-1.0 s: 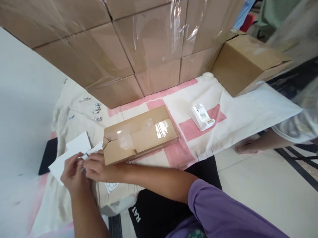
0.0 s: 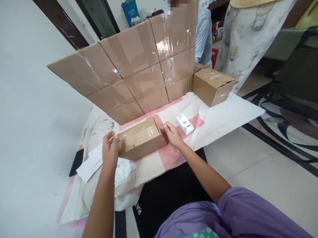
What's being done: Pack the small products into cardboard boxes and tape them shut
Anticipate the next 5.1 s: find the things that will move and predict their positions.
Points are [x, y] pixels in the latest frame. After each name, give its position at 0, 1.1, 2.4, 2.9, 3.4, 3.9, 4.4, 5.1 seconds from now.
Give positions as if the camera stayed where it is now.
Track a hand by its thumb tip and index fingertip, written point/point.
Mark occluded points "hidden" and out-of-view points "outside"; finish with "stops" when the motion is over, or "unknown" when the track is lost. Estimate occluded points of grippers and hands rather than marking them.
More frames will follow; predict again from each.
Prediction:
small taped cardboard box: [141, 139] [143, 132] [146, 132] [147, 133] [145, 133] [145, 133] stops
left hand: [116, 136]/[114, 132] [131, 121]/[132, 117] stops
right hand: [164, 125]/[165, 130] [160, 137]/[163, 138] unknown

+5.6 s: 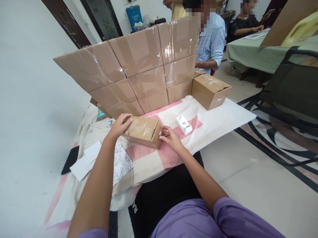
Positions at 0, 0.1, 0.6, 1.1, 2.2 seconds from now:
right hand: [160, 136]/[163, 127] [160, 137]/[162, 127] [162, 134]/[161, 130] [161, 136]/[161, 131] [163, 138]/[159, 137]

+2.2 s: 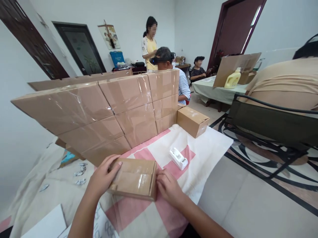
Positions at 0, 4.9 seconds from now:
small taped cardboard box: [134, 178] [191, 120]
left hand: [120, 163]/[120, 158] [149, 220]/[148, 208]
right hand: [160, 181]/[155, 182] [194, 116]/[201, 112]

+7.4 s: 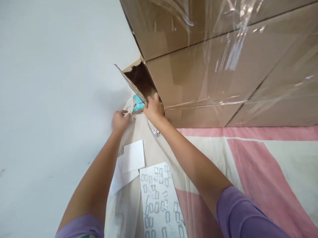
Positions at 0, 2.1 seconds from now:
blue patterned product packet: [138, 104] outside
left hand: [129, 116]/[127, 113] outside

